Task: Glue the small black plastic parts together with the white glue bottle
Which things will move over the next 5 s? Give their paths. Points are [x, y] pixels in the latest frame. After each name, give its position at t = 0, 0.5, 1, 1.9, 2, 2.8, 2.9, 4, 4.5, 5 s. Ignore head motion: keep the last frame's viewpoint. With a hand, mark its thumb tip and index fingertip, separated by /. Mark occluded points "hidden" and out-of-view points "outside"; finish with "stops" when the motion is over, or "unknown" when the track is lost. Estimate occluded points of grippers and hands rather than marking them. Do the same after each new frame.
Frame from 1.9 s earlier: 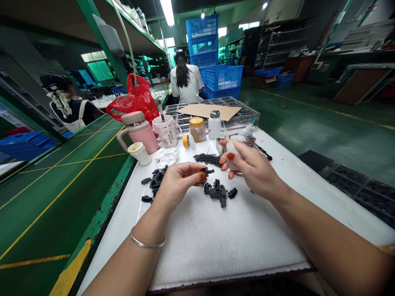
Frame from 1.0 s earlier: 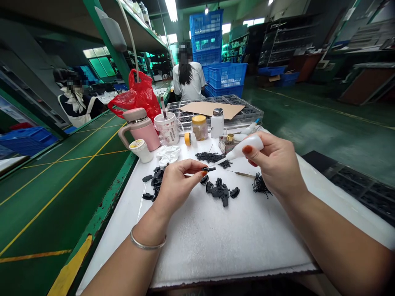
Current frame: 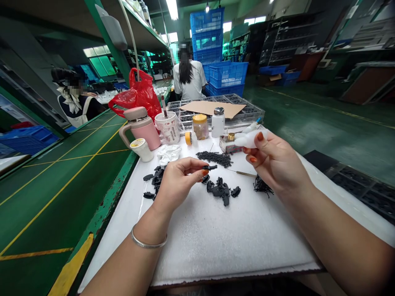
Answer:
white glue bottle: [249, 140] [227, 168] [239, 162] [262, 142] [261, 142] [247, 156] [245, 159] [240, 167] [239, 171] [241, 172]
small black plastic part: [210, 168] [217, 179] [223, 170] [238, 147] [237, 147] [225, 166] [223, 170] [220, 177] [219, 182] [220, 186]
thin black plastic pin: hidden hidden hidden hidden hidden [214, 161] [212, 161] [213, 171] [208, 174] [209, 177]
left hand: [210, 171]/[209, 167] [217, 181]/[216, 177] [198, 164]/[194, 157] [209, 160]/[215, 163] [206, 160]/[212, 163] [213, 157]/[210, 159] [211, 160]/[208, 157] [212, 171]/[214, 168] [212, 171]/[209, 170] [213, 175]/[209, 175]
right hand: [250, 137]/[248, 139] [218, 174]/[221, 183] [223, 169]/[229, 176] [242, 142]/[244, 149] [241, 143]/[243, 149] [228, 161]/[231, 168] [226, 166]/[230, 173] [221, 178]/[227, 183] [221, 185]/[227, 189] [221, 188]/[227, 192]

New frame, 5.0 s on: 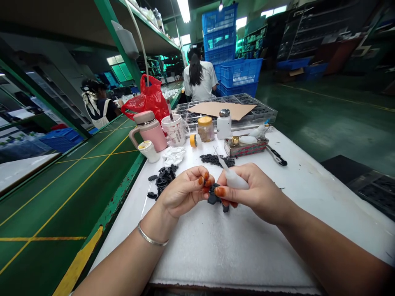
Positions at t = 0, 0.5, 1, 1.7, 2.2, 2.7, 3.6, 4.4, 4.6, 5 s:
white glue bottle: [236, 180] [235, 184] [234, 185] [233, 185] [233, 181] [231, 180] [242, 167] [254, 168] [256, 173] [254, 178]
left hand: [207, 181]/[205, 181] [208, 186]/[205, 188] [213, 191]/[207, 190] [213, 189]/[208, 192] [212, 186]/[208, 189] [213, 188]/[209, 187] [175, 162]/[175, 163] [163, 159]/[164, 153] [154, 154]/[152, 147] [156, 153]/[157, 149]
right hand: [213, 195]/[221, 199] [213, 201]/[222, 203] [213, 201]/[223, 206] [215, 202]/[225, 207] [215, 198]/[225, 198] [212, 196]/[223, 197] [230, 174]/[241, 178] [255, 178]/[254, 180] [257, 184]/[258, 186] [258, 191]/[259, 187]

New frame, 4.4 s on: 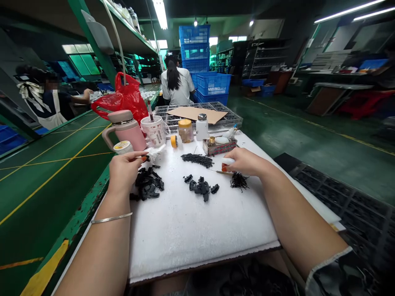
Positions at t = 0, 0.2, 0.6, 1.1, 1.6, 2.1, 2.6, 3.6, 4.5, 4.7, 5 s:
white glue bottle: [228, 162] [229, 166] [228, 171] [231, 171] [226, 168] [219, 156] [213, 160] [219, 166] [212, 169] [213, 167] [213, 160]
small black plastic part: hidden hidden [139, 156] [149, 154] [154, 153] [189, 168] [192, 170] [192, 170] [192, 171] [192, 170] [195, 169]
left hand: [145, 158]/[146, 152] [136, 154]/[133, 146] [138, 152]/[139, 148] [148, 150]/[147, 148] [154, 150]/[153, 148] [188, 166]/[187, 164] [194, 170]/[192, 167] stops
right hand: [229, 170]/[228, 172] [230, 175]/[231, 176] [232, 181]/[232, 178] [237, 180]/[234, 176] [234, 175]/[228, 174] [207, 165]/[207, 163] [197, 169]/[199, 169] [203, 165]/[205, 167] [203, 169]/[201, 170] [202, 166]/[203, 169] [199, 166]/[203, 170]

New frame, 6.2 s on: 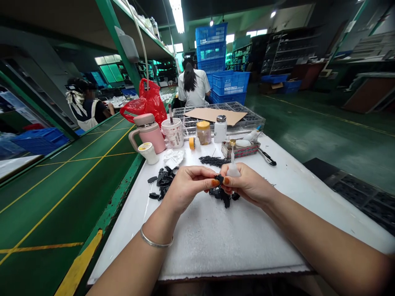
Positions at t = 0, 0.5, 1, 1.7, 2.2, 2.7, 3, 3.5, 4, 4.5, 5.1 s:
white glue bottle: [233, 170] [240, 160] [243, 159] [247, 157] [248, 157] [247, 157] [247, 157] [254, 146] [234, 171] [266, 153] [266, 150]
small black plastic part: [219, 179] [207, 169] [207, 171] [209, 173] [209, 173] [209, 173] [209, 173] [209, 171] [216, 173] [242, 153] [245, 151]
left hand: [220, 182]/[219, 179] [210, 171]/[204, 169] [208, 173]/[199, 147] [209, 176]/[204, 148] [209, 176]/[205, 149] [209, 177]/[205, 149] [208, 177]/[205, 149] [209, 176]/[203, 148] [219, 180]/[199, 146] [192, 157]/[183, 143] [224, 168]/[228, 171]
right hand: [219, 180]/[222, 182] [235, 155]/[228, 148] unknown

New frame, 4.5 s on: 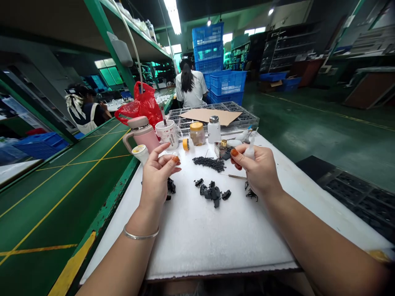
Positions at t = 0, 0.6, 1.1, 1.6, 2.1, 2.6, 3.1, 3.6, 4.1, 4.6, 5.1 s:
white glue bottle: [249, 153] [249, 151] [249, 151] [247, 151] [234, 167] [232, 174] [228, 178] stops
small black plastic part: [227, 154] [229, 152] [227, 155] [227, 156] [214, 174] [211, 178] [208, 182] stops
thin black plastic pin: hidden hidden hidden hidden [202, 171] [198, 179] [201, 178] stops
left hand: [179, 159]/[171, 145] [215, 169]/[219, 171] [215, 170]/[218, 172] [213, 165]/[212, 163] [203, 168]/[197, 166] [199, 173]/[196, 171] [200, 175]/[201, 177] [203, 177]/[203, 179] [204, 178]/[204, 179] [205, 179]/[204, 181] [202, 177]/[202, 178]
right hand: [229, 150]/[231, 160] [232, 148]/[236, 162] [231, 148]/[235, 161] [229, 150]/[233, 161] [214, 169]/[222, 179] [212, 176]/[218, 185] [208, 183]/[216, 190] stops

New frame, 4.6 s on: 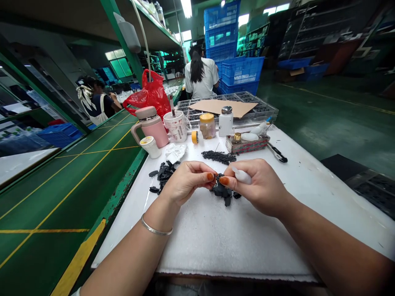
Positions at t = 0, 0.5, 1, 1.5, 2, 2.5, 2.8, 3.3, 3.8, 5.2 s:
white glue bottle: [243, 176] [244, 176] [242, 177] [239, 175] [241, 185] [237, 186] [237, 186] [239, 188] [238, 182] [239, 182]
small black plastic part: [220, 180] [220, 180] [218, 179] [216, 180] [217, 194] [216, 193] [215, 193] [216, 192] [215, 189] [217, 187]
left hand: [217, 175]/[216, 177] [214, 173]/[213, 174] [216, 174]/[215, 176] [216, 176]/[213, 178] [211, 187]/[211, 190] [212, 187]/[208, 189] [210, 186]/[207, 189] [211, 186]/[208, 188] [214, 184]/[209, 184] [216, 179]/[212, 180]
right hand: [220, 179]/[227, 189] [221, 177]/[228, 187] [220, 179]/[228, 189] [217, 180]/[225, 190] [219, 195]/[227, 201] [218, 192]/[226, 199] [219, 192]/[223, 198] [225, 191]/[225, 197] [221, 187]/[223, 196] [217, 183]/[223, 191]

